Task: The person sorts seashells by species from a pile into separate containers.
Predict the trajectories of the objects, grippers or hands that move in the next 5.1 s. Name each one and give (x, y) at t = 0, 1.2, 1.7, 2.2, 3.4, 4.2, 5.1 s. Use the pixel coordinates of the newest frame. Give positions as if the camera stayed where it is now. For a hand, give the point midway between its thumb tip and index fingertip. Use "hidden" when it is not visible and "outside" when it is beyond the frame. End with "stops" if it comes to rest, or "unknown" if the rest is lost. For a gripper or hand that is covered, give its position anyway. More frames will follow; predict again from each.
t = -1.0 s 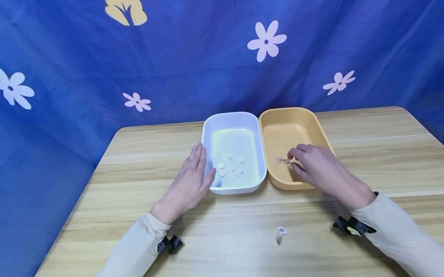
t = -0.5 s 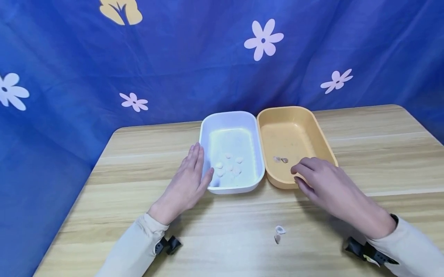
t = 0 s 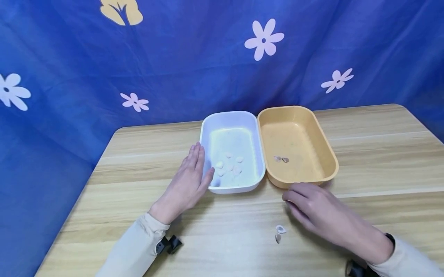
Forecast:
right hand: (272, 202) (268, 233) (271, 238) (272, 236) (272, 232) (268, 227) (265, 223)

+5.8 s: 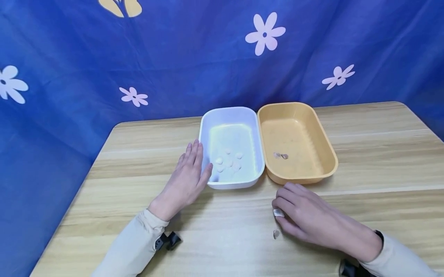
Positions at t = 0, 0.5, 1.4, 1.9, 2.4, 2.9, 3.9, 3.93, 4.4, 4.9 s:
white and gray seashell: (278, 213) (281, 204) (296, 176) (297, 167) (296, 159) (292, 155) stops
right hand: (264, 213) (267, 204) (284, 176) (286, 167) (284, 160) (281, 156) (279, 157) (279, 157) (282, 157) (284, 157)

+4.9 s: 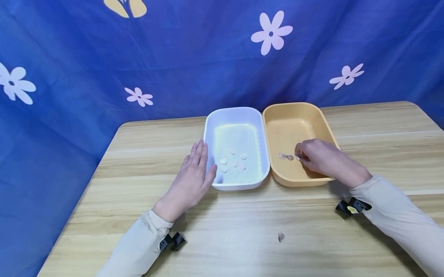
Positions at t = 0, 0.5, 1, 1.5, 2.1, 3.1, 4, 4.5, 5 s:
gray-brown pointed seashell: (281, 237) (281, 237) (281, 237) (281, 237) (280, 238) (279, 234) (283, 223) (280, 222) (279, 221)
right hand: (289, 158) (289, 156) (291, 165) (272, 203) (267, 238) (268, 237) (275, 230) (269, 229) (267, 226)

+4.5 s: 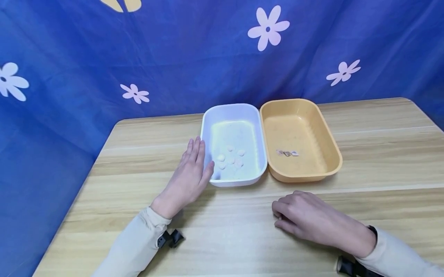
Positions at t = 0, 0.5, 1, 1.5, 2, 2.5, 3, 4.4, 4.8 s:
gray-brown pointed seashell: (277, 218) (277, 217) (275, 217) (273, 217) (275, 212) (267, 220) (258, 228) hidden (297, 169)
right hand: (266, 224) (265, 222) (265, 221) (263, 222) (262, 212) (269, 211) (258, 237) (261, 213) (284, 173)

